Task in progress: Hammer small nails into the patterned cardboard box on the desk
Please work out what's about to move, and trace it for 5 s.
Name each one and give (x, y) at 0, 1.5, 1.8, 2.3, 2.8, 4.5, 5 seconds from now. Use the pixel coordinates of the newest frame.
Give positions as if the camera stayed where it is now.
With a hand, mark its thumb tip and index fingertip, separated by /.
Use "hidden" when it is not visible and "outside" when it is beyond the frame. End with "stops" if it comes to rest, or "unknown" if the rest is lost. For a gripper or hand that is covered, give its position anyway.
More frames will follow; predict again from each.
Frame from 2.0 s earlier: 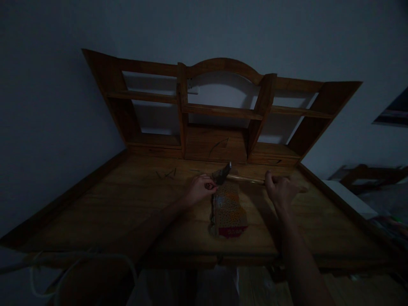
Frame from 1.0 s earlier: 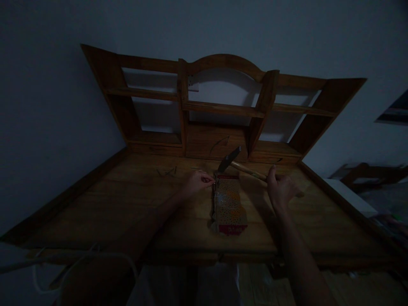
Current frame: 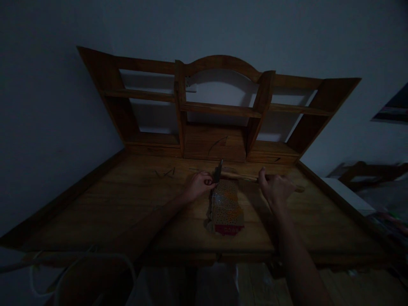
hammer with wooden handle: (242, 177) (246, 172) (245, 174) (249, 174) (253, 170) (249, 169) (261, 172)
small metal nail: (215, 185) (216, 181) (216, 181) (216, 182) (214, 177) hidden hidden
small metal nail: hidden hidden hidden hidden hidden (172, 171) (170, 183)
left hand: (216, 184)/(212, 187) (216, 183)/(217, 183) (215, 182)/(215, 183) (215, 183)/(217, 182) (212, 177)/(214, 178) (171, 167)/(172, 166) (170, 182)/(169, 181)
right hand: (263, 170)/(267, 178) (266, 169)/(266, 180) (267, 169)/(268, 178) (268, 169)/(269, 178) (273, 168)/(271, 179) (263, 171)/(262, 184) (272, 186)/(279, 203)

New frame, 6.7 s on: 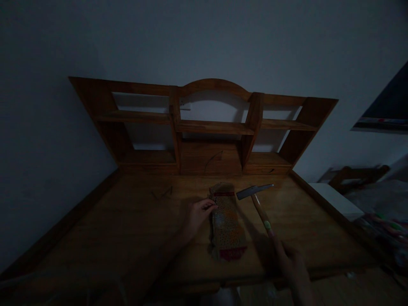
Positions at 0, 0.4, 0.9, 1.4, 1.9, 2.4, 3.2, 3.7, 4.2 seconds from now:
hammer with wooden handle: hidden (264, 216) (256, 212) (252, 212) (250, 218) (251, 216) (249, 217) (249, 218) (254, 212)

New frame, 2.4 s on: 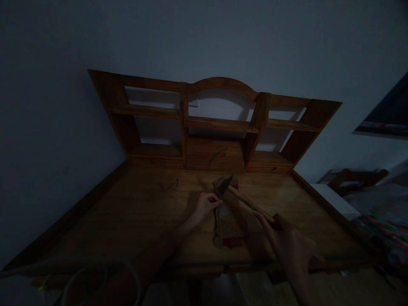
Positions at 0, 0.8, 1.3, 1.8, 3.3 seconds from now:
hammer with wooden handle: (254, 207) (253, 208) (252, 209) (257, 204) (273, 219)
right hand: (260, 218)/(274, 224) (260, 218)/(274, 227) (262, 220)/(274, 228) (267, 218)/(280, 227) (286, 239)/(287, 248)

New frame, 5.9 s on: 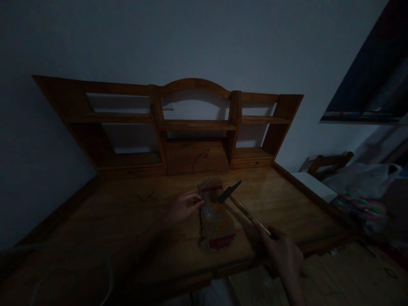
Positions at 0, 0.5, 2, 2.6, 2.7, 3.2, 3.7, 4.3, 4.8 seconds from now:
hammer with wooden handle: (245, 212) (247, 214) (247, 209) (235, 210) (234, 210) (236, 207) (236, 210) (241, 205) (238, 208)
small metal nail: (203, 201) (203, 205) (202, 206) (199, 210) (199, 210) (201, 208) stops
left hand: (203, 203)/(203, 203) (204, 205)/(204, 206) (205, 206)/(204, 208) (203, 208)/(196, 212) (203, 208)/(197, 213) (204, 208)/(202, 212) (205, 208)/(203, 211) stops
right hand: (259, 226)/(263, 236) (256, 224)/(263, 236) (257, 221)/(266, 229) (242, 217)/(259, 222) (241, 218)/(259, 224) (246, 215)/(261, 220) (245, 219)/(260, 225) (250, 215)/(266, 222) (246, 219)/(261, 226)

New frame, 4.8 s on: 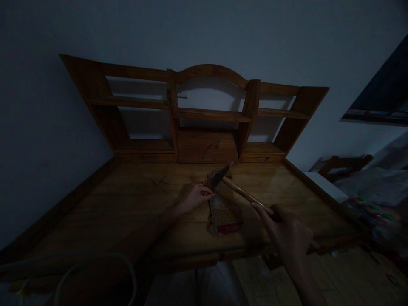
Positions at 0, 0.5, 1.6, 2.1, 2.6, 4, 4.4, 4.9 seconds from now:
hammer with wooden handle: (249, 197) (264, 199) (258, 204) (258, 204) (259, 203) (257, 202) (256, 203) (262, 201)
small metal nail: hidden hidden hidden hidden (162, 172) (214, 204) stops
left hand: (215, 195)/(213, 196) (210, 208)/(216, 204) (206, 223)/(219, 211) (166, 175)/(161, 179) (169, 171)/(167, 171) (214, 207)/(214, 207) stops
right hand: (257, 208)/(270, 217) (275, 210)/(282, 220) (268, 214)/(276, 227) (269, 214)/(276, 226) (270, 214)/(277, 225) (268, 214)/(277, 222) (267, 215)/(277, 224) (274, 215)/(283, 222)

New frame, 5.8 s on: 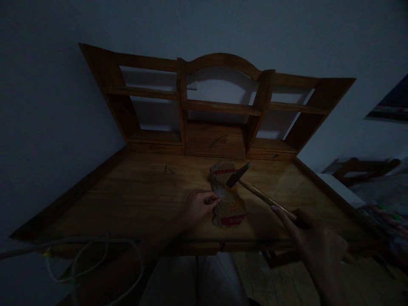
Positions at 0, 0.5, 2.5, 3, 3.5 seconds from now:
hammer with wooden handle: (263, 197) (257, 203) hidden hidden (280, 208)
small metal nail: (166, 168) (166, 168) (186, 163) (218, 197) (208, 199)
left hand: (219, 201)/(219, 201) (219, 201)/(218, 202) (186, 169)/(184, 166) (218, 200)/(219, 200) (207, 198)/(207, 200)

